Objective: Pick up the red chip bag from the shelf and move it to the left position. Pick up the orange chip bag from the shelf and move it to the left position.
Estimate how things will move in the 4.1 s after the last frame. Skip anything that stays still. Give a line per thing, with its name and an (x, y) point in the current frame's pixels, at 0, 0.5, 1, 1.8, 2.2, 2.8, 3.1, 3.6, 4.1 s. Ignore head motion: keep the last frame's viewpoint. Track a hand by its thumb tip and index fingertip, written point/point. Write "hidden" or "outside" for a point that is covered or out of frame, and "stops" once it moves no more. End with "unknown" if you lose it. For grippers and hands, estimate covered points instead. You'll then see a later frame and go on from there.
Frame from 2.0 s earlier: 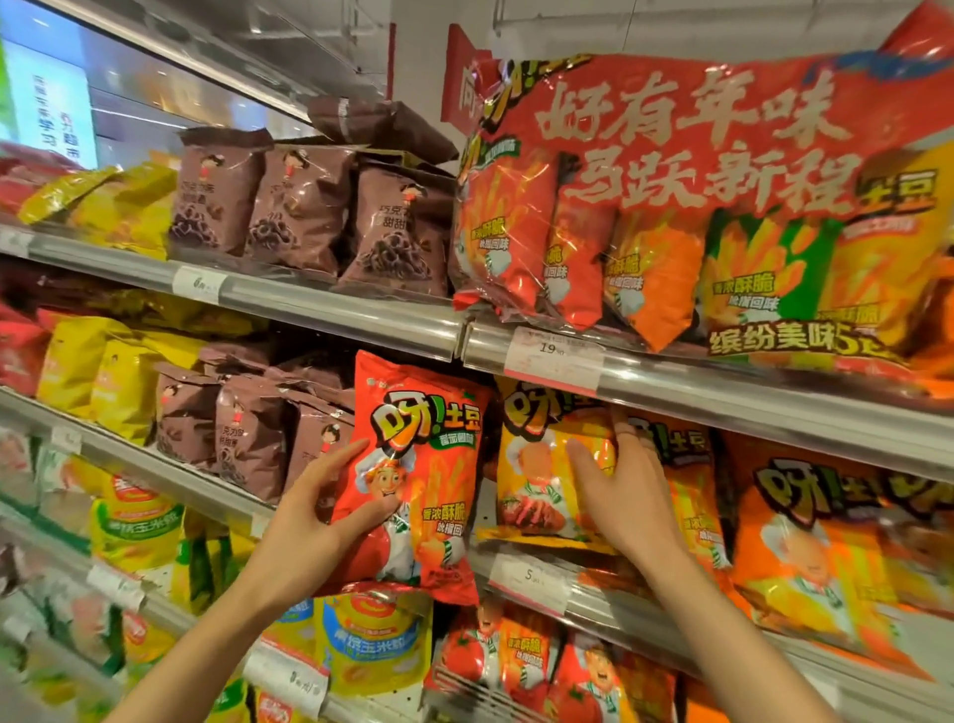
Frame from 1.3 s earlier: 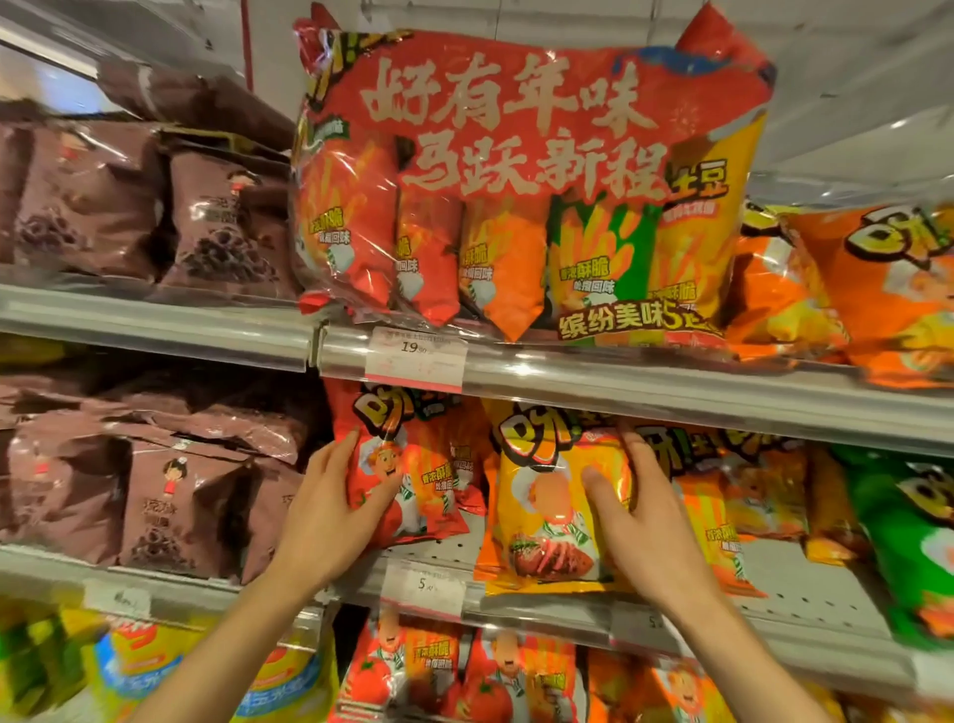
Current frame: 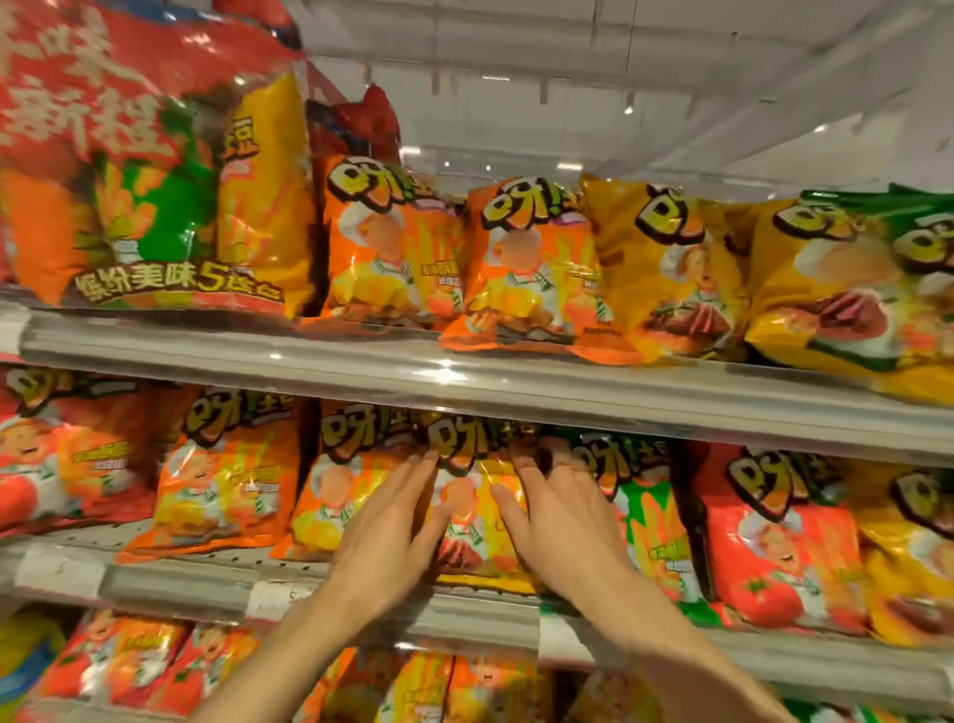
red tomato chip bag: (778, 540) (778, 540) (735, 528) (758, 528) (740, 531) (548, 535) (388, 520) (128, 497) (44, 479)
yellow steak chip bag: (477, 499) (519, 491) stops
orange chip bag: (224, 474) (224, 474) (224, 474) (224, 474) (224, 474) (224, 474) (224, 474) (224, 474) (213, 457)
green chip bag: (641, 514) (613, 520) stops
left hand: (452, 501)/(433, 448) (604, 518)/(600, 480) (784, 560)/(754, 482) (784, 546)/(744, 470) (807, 549)/(748, 462) (522, 543)/(509, 464) (293, 531)/(304, 454) outside outside
right hand: (499, 482)/(520, 454) (685, 484)/(708, 467) (820, 533)/(844, 498) (865, 502)/(841, 508) (847, 503)/(826, 499) (609, 503)/(612, 485) (368, 491)/(413, 477) (154, 445)/(227, 434) (156, 486)/(266, 432)

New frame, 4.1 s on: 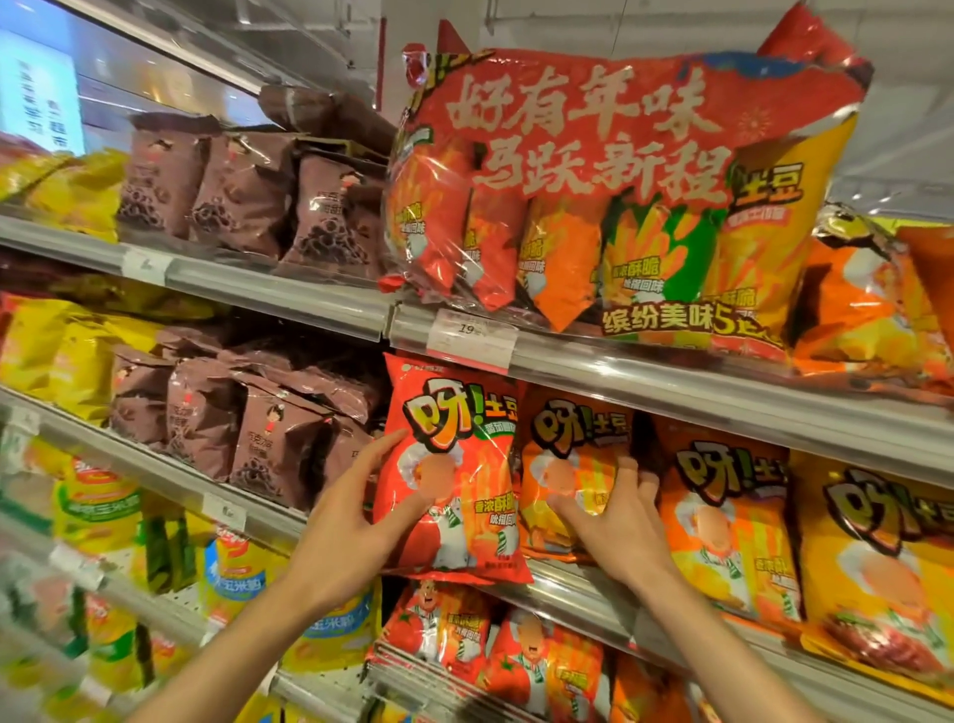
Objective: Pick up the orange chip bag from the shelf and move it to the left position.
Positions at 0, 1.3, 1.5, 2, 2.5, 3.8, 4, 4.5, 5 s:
red tomato chip bag: (455, 470) (573, 482) (575, 480) (552, 478) stops
yellow steak chip bag: (879, 574) (879, 574) (879, 574) (879, 574) (879, 574) (909, 585) outside outside outside
orange chip bag: (574, 473) (741, 539) (738, 544) (727, 556) (866, 599) (764, 570) (802, 582) (877, 574) (852, 584)
orange chip bag: (730, 525) (730, 525) (730, 525) (730, 525) (730, 525) (730, 525) (730, 525) (730, 525) (709, 514)
left hand: (435, 492)/(408, 427) (577, 480)/(536, 438) (577, 478)/(534, 428) (756, 546)/(682, 450) (929, 599)/(835, 502) (842, 593)/(743, 488) (874, 596)/(789, 497) (930, 572)/(843, 500) (872, 567)/(815, 534)
right hand: (547, 495)/(618, 456) (771, 541)/(821, 482) (760, 552)/(818, 493) (787, 579)/(825, 495) outside (949, 591)/outside outside outside (938, 657)/(952, 543)

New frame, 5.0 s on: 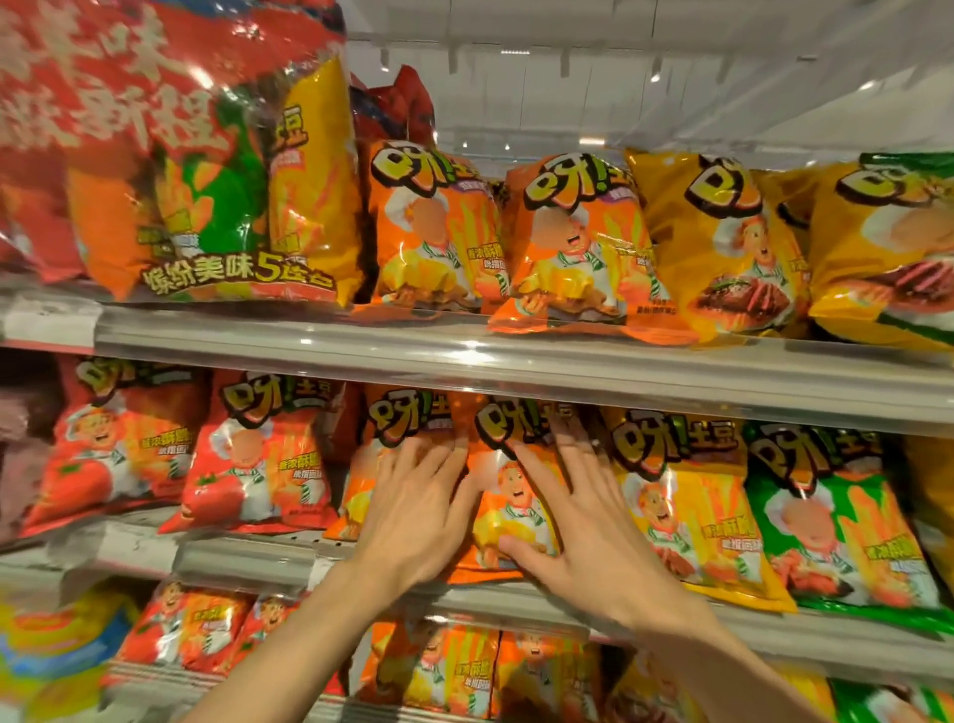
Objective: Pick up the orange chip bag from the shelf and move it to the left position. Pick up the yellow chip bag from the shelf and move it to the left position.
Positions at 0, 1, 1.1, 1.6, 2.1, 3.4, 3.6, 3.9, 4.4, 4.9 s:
yellow steak chip bag: (689, 504) (689, 504) (689, 504) (689, 504) (689, 504) (689, 504) (689, 504) (697, 496) (691, 506) (721, 513)
orange chip bag: (514, 489) (534, 488) (535, 487) (519, 479) stops
orange chip bag: (391, 455) (393, 462) (392, 463) (406, 467) stops
green chip bag: (835, 522) (835, 522) (835, 522) (835, 522) (834, 517) (928, 530) (888, 531) (900, 526) (918, 519) (918, 519)
yellow steak chip bag: (935, 507) (935, 507) (935, 507) (935, 507) outside outside outside outside (863, 523) (877, 527)
left hand: (478, 472)/(466, 453) (427, 486)/(414, 442) (460, 496)/(449, 448) (880, 557)/(845, 499) (929, 557)/(872, 460) outside outside (837, 520)/(785, 471) (752, 502)/(677, 463) (773, 515)/(704, 459)
right hand: (501, 535)/(520, 438) (507, 515)/(535, 439) (544, 506)/(573, 431) outside outside outside outside outside (817, 522)/(855, 464) (827, 531)/(880, 459)

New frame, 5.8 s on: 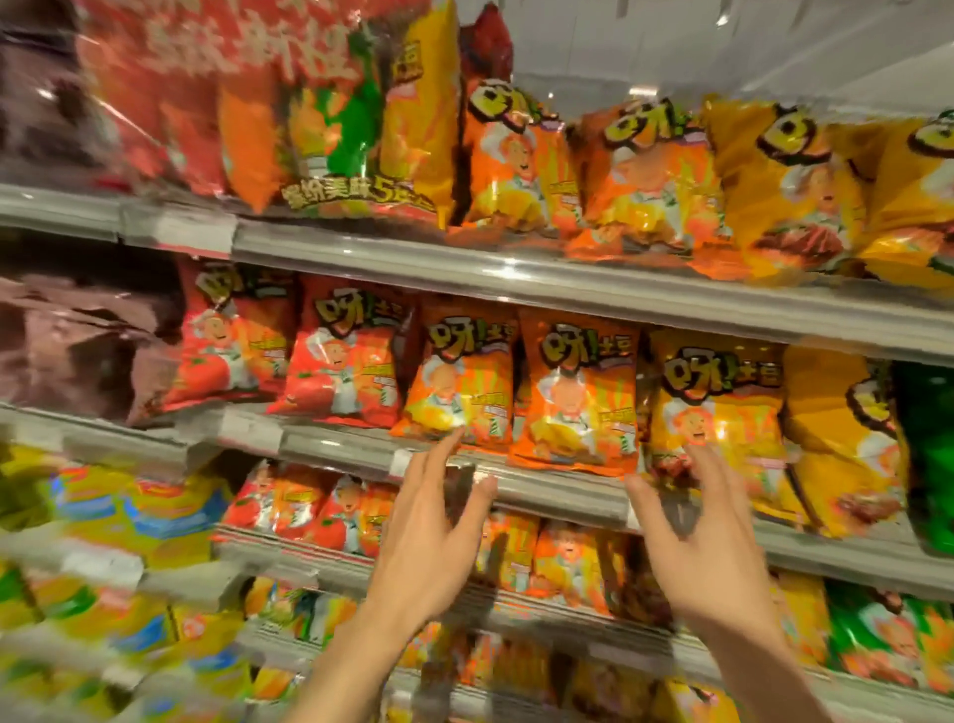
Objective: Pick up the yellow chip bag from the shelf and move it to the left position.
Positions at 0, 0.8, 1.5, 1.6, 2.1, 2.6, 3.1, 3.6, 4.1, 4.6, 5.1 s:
red tomato chip bag: (234, 338) (278, 369) (330, 380) (325, 376) (302, 385) (312, 388) (297, 354) (272, 348) (247, 335) (213, 324) (213, 324)
left hand: (491, 479)/(468, 424) (215, 341)/(188, 300) (224, 327)/(209, 280) (215, 322)/(203, 278) (193, 327)/(195, 280) (224, 339)/(228, 282) (215, 348)/(217, 289) (216, 352)/(216, 293) (213, 350)/(210, 300) (324, 369)/(333, 319) (331, 342)/(333, 308)
right hand: (638, 478)/(686, 436) (264, 346)/(289, 316) (284, 353)/(311, 325) (263, 333)/(294, 308) (188, 342)/(245, 265) unknown

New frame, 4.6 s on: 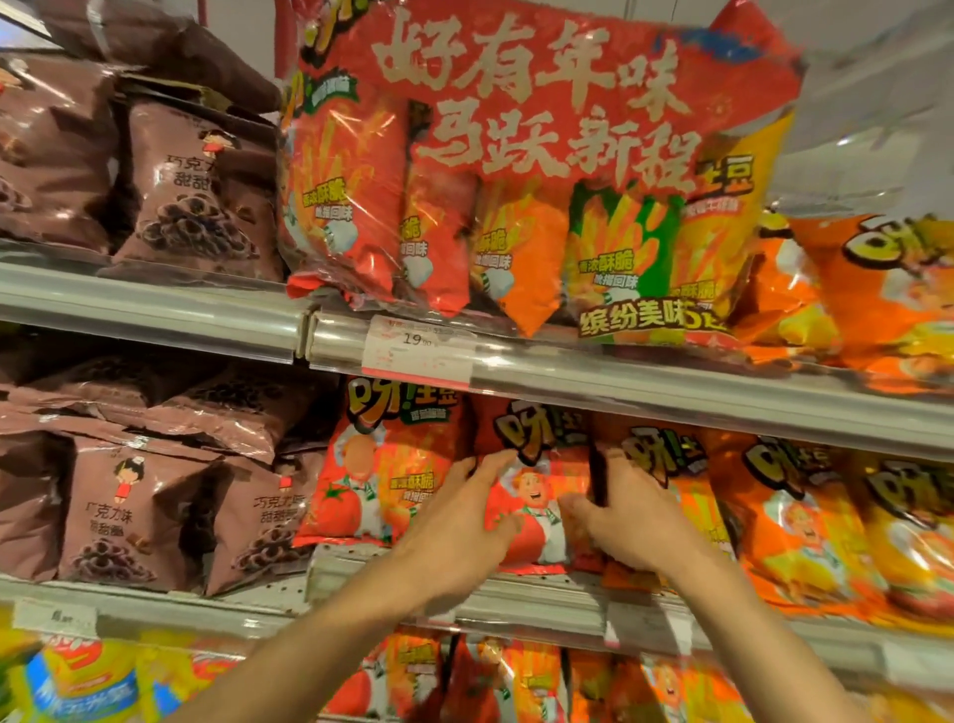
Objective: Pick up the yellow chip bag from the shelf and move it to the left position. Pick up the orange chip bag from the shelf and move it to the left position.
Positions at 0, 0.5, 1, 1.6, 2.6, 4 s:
red tomato chip bag: (534, 484) (534, 481) (531, 510) (564, 516) (524, 481) (510, 479)
orange chip bag: (663, 484) (663, 484) (663, 484) (663, 484) (663, 484) (685, 514)
left hand: (523, 512)/(516, 442) (529, 476)/(508, 427) (508, 506)/(498, 441) (549, 533)/(524, 412) (414, 459)/(409, 408) (681, 498)/(660, 440)
right hand: (563, 492)/(599, 462) (566, 498)/(610, 434) (536, 519)/(563, 422) (584, 549)/(605, 425) (478, 467)/(506, 432) (738, 492)/(752, 507)

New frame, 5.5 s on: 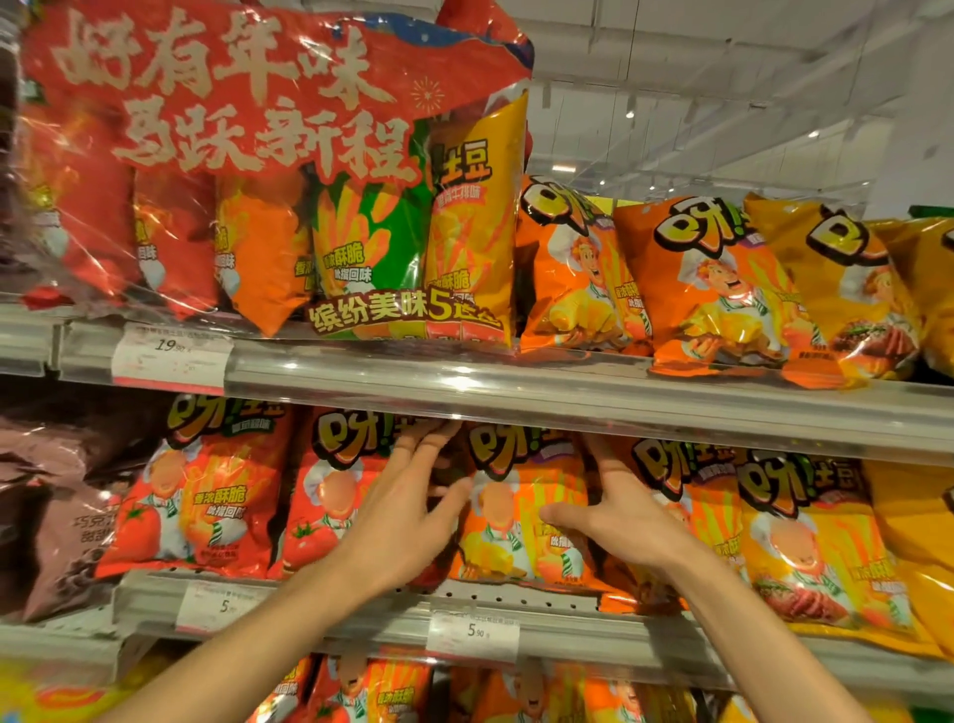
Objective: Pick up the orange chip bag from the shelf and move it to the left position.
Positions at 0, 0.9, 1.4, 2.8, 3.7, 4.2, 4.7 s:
orange chip bag: (686, 514) (686, 514) (645, 520) (638, 544) (624, 521) stops
orange chip bag: (522, 507) (500, 500) (527, 506) (536, 499) (530, 506) (528, 508) (521, 507)
left hand: (471, 480)/(460, 431) (399, 477)/(401, 425) (580, 502)/(576, 461) (686, 540)/(630, 442) (554, 501)/(525, 467) (560, 512)/(540, 453) (556, 515)/(534, 472)
right hand: (537, 511)/(562, 454) (453, 497)/(482, 451) (669, 476)/(694, 485) (705, 565)/(711, 447) (674, 521)/(697, 448) (607, 516)/(613, 476) (626, 502)/(623, 472)

